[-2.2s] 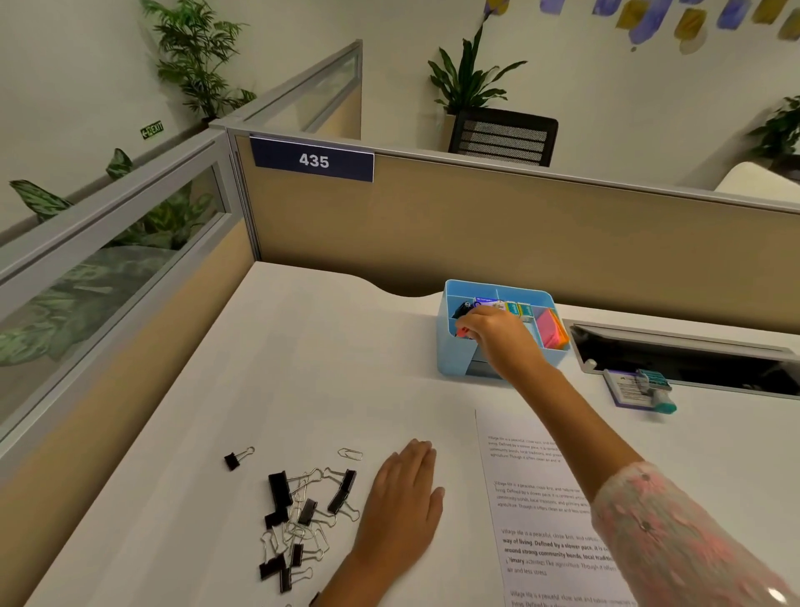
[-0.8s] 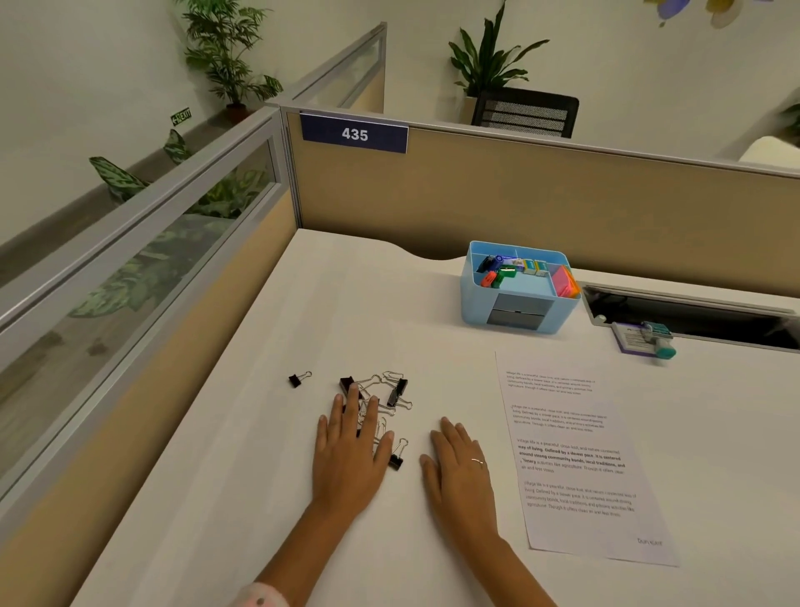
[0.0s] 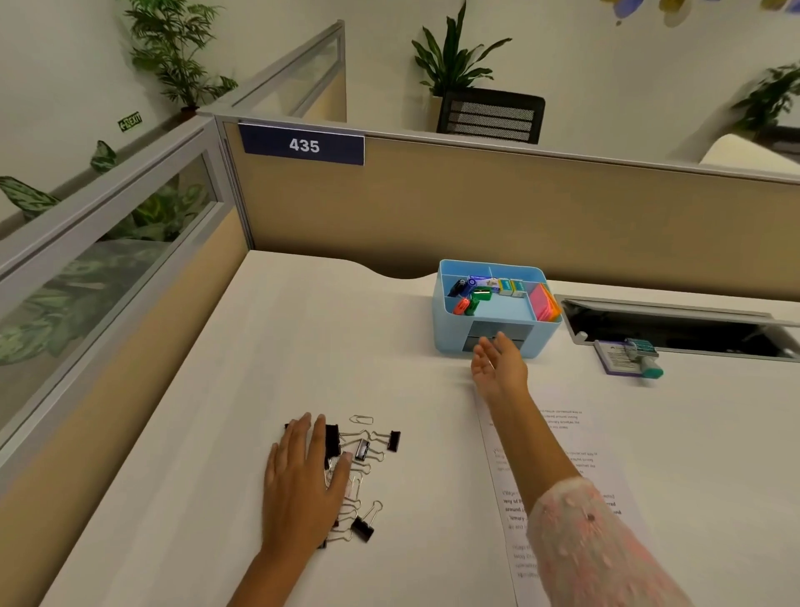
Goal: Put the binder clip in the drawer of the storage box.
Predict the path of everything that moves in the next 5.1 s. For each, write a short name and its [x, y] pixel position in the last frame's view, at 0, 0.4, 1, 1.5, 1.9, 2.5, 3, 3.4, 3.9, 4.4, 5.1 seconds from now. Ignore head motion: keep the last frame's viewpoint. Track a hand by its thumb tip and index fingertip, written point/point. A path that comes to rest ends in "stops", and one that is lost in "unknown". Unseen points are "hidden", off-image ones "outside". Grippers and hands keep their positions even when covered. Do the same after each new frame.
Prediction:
clear upper drawer: [499, 330] [499, 333] [504, 351] stops
small black binder clip: [239, 446] [239, 446] [239, 446] [290, 434] [291, 437] [290, 435] [323, 400] [501, 333] [521, 344] hidden hidden
large black binder clip: [331, 439] [331, 439] [331, 439] [331, 439] [331, 441] [461, 358] [505, 342] [507, 350] stops
left hand: [350, 451]/[322, 423] [320, 448]/[305, 423] [291, 457]/[286, 427] [288, 449]/[287, 432] [288, 445]/[291, 428] [284, 445]/[286, 429] [321, 409]/[324, 394] [495, 328]/[493, 315] [519, 342]/[513, 331] [332, 419]/[336, 409] [315, 476]/[315, 465]
right hand: [494, 332]/[487, 338] [505, 322]/[488, 336] [504, 351]/[494, 367] [441, 383]/[442, 383] [339, 450]/[319, 440] [450, 372]/[450, 343] [506, 348]/[507, 329] [546, 338]/[550, 326] [552, 350]/[547, 341] [527, 372]/[522, 363] [390, 445]/[385, 438]

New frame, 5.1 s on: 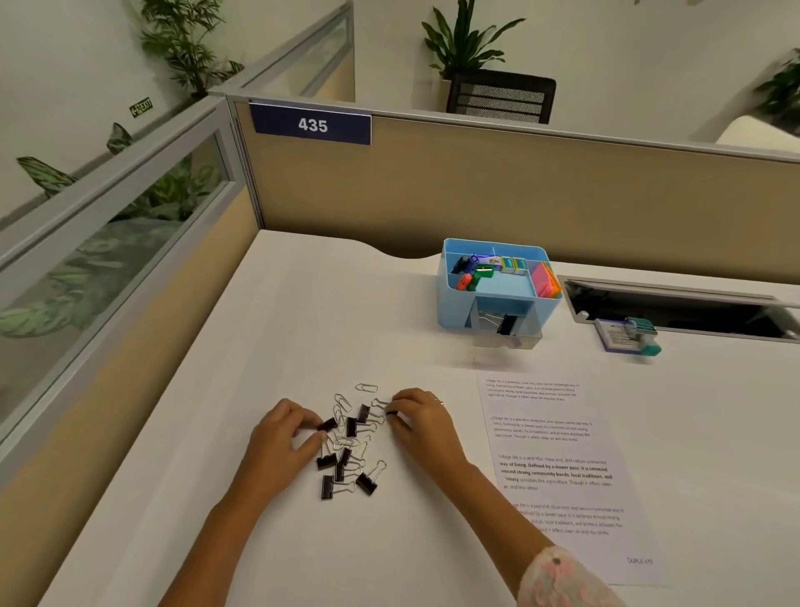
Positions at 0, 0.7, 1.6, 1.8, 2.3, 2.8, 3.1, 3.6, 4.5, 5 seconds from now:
black binder clip: [390, 408] [507, 322] hidden hidden hidden hidden hidden hidden hidden hidden
black binder clip: [364, 413] [364, 413] [364, 413] [364, 413] [364, 413] [364, 413] [364, 413] [364, 413] [353, 428] [377, 433]
black binder clip: [351, 427] [351, 427] [355, 424] [355, 421] [397, 404] [466, 380] [515, 312] [488, 326] hidden hidden
black binder clip: [328, 426] [321, 420] [301, 436] [299, 439] [341, 421] [463, 376] [514, 315] [488, 327] hidden hidden
left hand: [323, 436]/[322, 426] [335, 414]/[323, 416] [296, 432]/[303, 419] [300, 444]/[304, 435] [343, 420]/[343, 414] [469, 367]/[469, 364] [465, 372]/[456, 350] [452, 402]/[449, 379] [316, 454]/[340, 436] [323, 474]/[330, 456]
right hand: [393, 411]/[388, 404] [511, 313]/[510, 312] [363, 420]/[351, 410] [366, 419]/[361, 411] [408, 405]/[399, 401] [474, 365]/[468, 363] [517, 310]/[521, 302] [491, 319]/[487, 313] [376, 423]/[361, 416] [374, 432]/[369, 426]

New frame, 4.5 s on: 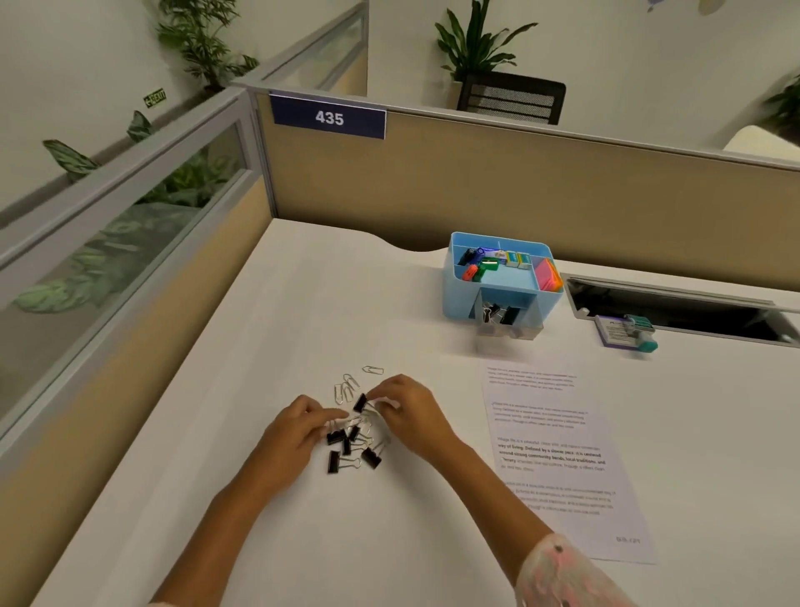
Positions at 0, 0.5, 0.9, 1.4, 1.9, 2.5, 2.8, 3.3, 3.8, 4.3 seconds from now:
black binder clip: [360, 403] [383, 409] [394, 421] [411, 437] [427, 444] [511, 297] [507, 309] hidden hidden hidden
black binder clip: [335, 437] [330, 439] [355, 431] [409, 447] [426, 454] [511, 301] [508, 314] hidden hidden hidden
black binder clip: [346, 446] [346, 446] [346, 446] [346, 446] [346, 446] [346, 446] [346, 446] [346, 446] [342, 446] [396, 455]
black binder clip: [334, 462] [334, 462] [333, 464] [332, 466] [331, 469] [324, 416] [327, 414] [305, 422] [327, 448] [381, 458]
black binder clip: [371, 458] [371, 458] [371, 458] [371, 458] [371, 458] [371, 458] [371, 458] [371, 458] [394, 473] [417, 474]
left hand: [323, 428]/[347, 412] [329, 447]/[337, 430] [369, 443]/[354, 432] [379, 473]/[370, 436] [339, 481]/[332, 465] [328, 425]/[323, 419] [331, 424]/[326, 417] [306, 432]/[306, 418] [352, 461]/[341, 439] [401, 464]/[398, 457]
right hand: [381, 401]/[367, 394] [379, 410]/[374, 405] [400, 416]/[389, 416] [407, 441]/[406, 425] [426, 446]/[425, 431] [510, 297]/[513, 285] [513, 305]/[513, 294] [383, 424]/[378, 419] [383, 466]/[382, 467] [414, 467]/[403, 461]

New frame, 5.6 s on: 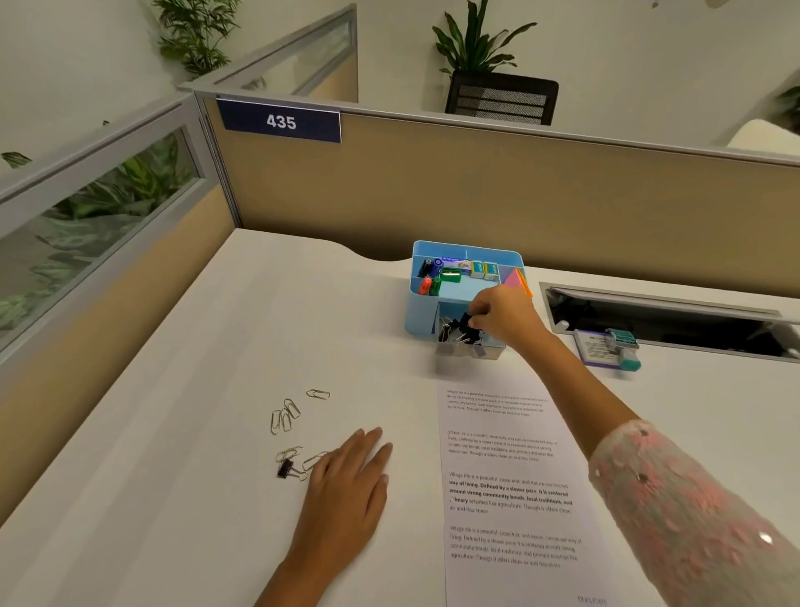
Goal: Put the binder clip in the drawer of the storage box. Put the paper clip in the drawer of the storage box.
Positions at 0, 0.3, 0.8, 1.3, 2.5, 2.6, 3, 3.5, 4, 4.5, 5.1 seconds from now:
clear upper drawer: [469, 338] [469, 338] [469, 338] [469, 338] [469, 338] [469, 338] [469, 338] [469, 340] [462, 318] [466, 313] [466, 313]
small black binder clip: [285, 468] [285, 468] [285, 468] [288, 495] [459, 349] [486, 320] hidden hidden hidden hidden hidden
left hand: [381, 480]/[389, 453] [368, 477]/[382, 456] [294, 478]/[276, 460] [297, 504]/[286, 502] [396, 448]/[409, 420] [404, 447]/[412, 420] [413, 428]/[418, 396] [412, 423]/[416, 394] [412, 414]/[417, 386] [444, 442]/[440, 395] [447, 453]/[442, 401]
right hand: [473, 316]/[472, 308] [498, 299]/[491, 294] [336, 447]/[327, 439] [311, 491]/[302, 481] [457, 359]/[462, 339] [486, 326]/[485, 309] [490, 318]/[491, 312] [476, 363]/[476, 359] [470, 314]/[473, 315] [469, 328]/[465, 331] [458, 328]/[452, 336]

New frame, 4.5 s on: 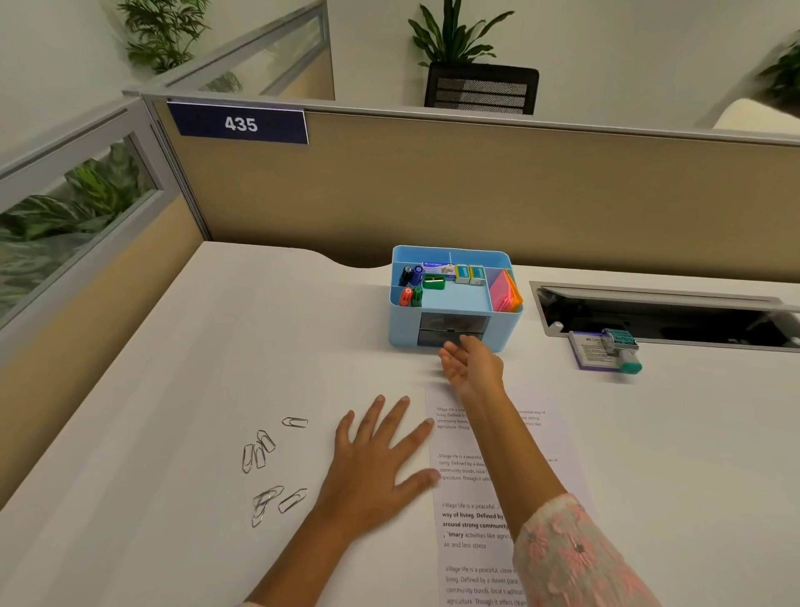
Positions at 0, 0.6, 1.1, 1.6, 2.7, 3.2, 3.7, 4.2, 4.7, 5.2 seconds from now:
clear lower drawer: [444, 338] [447, 341] [452, 365] stops
bunch of silver paper clips: [258, 451] [258, 451] [258, 451] [264, 444] [262, 455] [263, 474] [372, 411] [454, 332] [447, 347] hidden
bunch of silver paper clips: [275, 502] [275, 502] [275, 502] [275, 502] [325, 510] [338, 506] [402, 410] [461, 334] [458, 347] hidden
left hand: [434, 470]/[428, 415] [438, 483]/[431, 423] [439, 486]/[431, 423] [253, 438]/[268, 415] [256, 461]/[260, 453] [254, 469]/[255, 479] [371, 394]/[370, 396] [454, 321]/[454, 319] [446, 337]/[448, 335] [440, 362]/[451, 354]
right hand: [456, 339]/[453, 341] [445, 339]/[439, 348] [453, 364]/[441, 377] [334, 477]/[320, 465] [345, 506]/[332, 495] [347, 513]/[347, 507] [403, 412]/[403, 408] [461, 337]/[459, 333] [465, 337]/[458, 333] [469, 360]/[463, 360]

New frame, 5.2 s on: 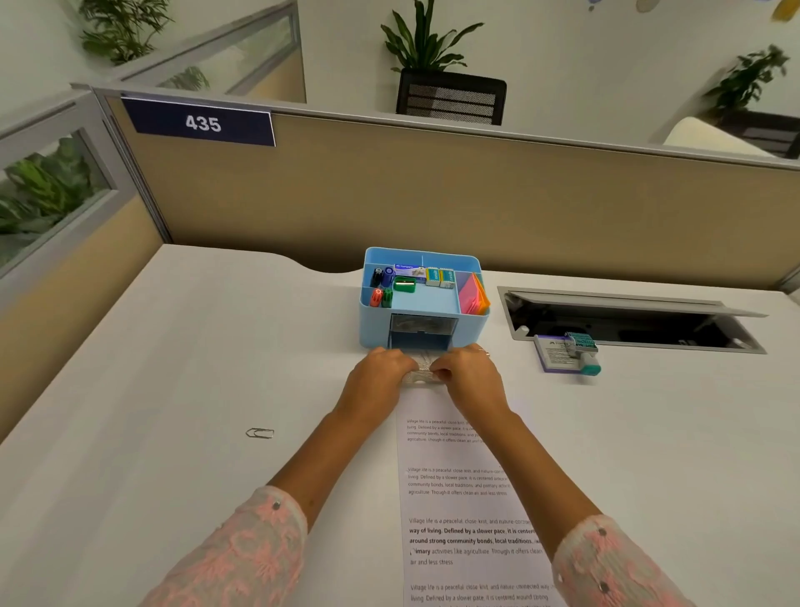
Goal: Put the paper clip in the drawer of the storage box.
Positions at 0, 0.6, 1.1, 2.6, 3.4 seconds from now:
silver paper clip: [260, 433] hidden hidden [379, 388] hidden
left hand: [407, 370]/[418, 361] [364, 313]/[363, 303] [331, 328]/[327, 297] [333, 415]/[331, 393] [368, 298]/[363, 295]
right hand: [437, 367]/[430, 367] [439, 373]/[429, 364] [436, 374]/[430, 362] [388, 387]/[384, 382] [456, 361]/[463, 369]

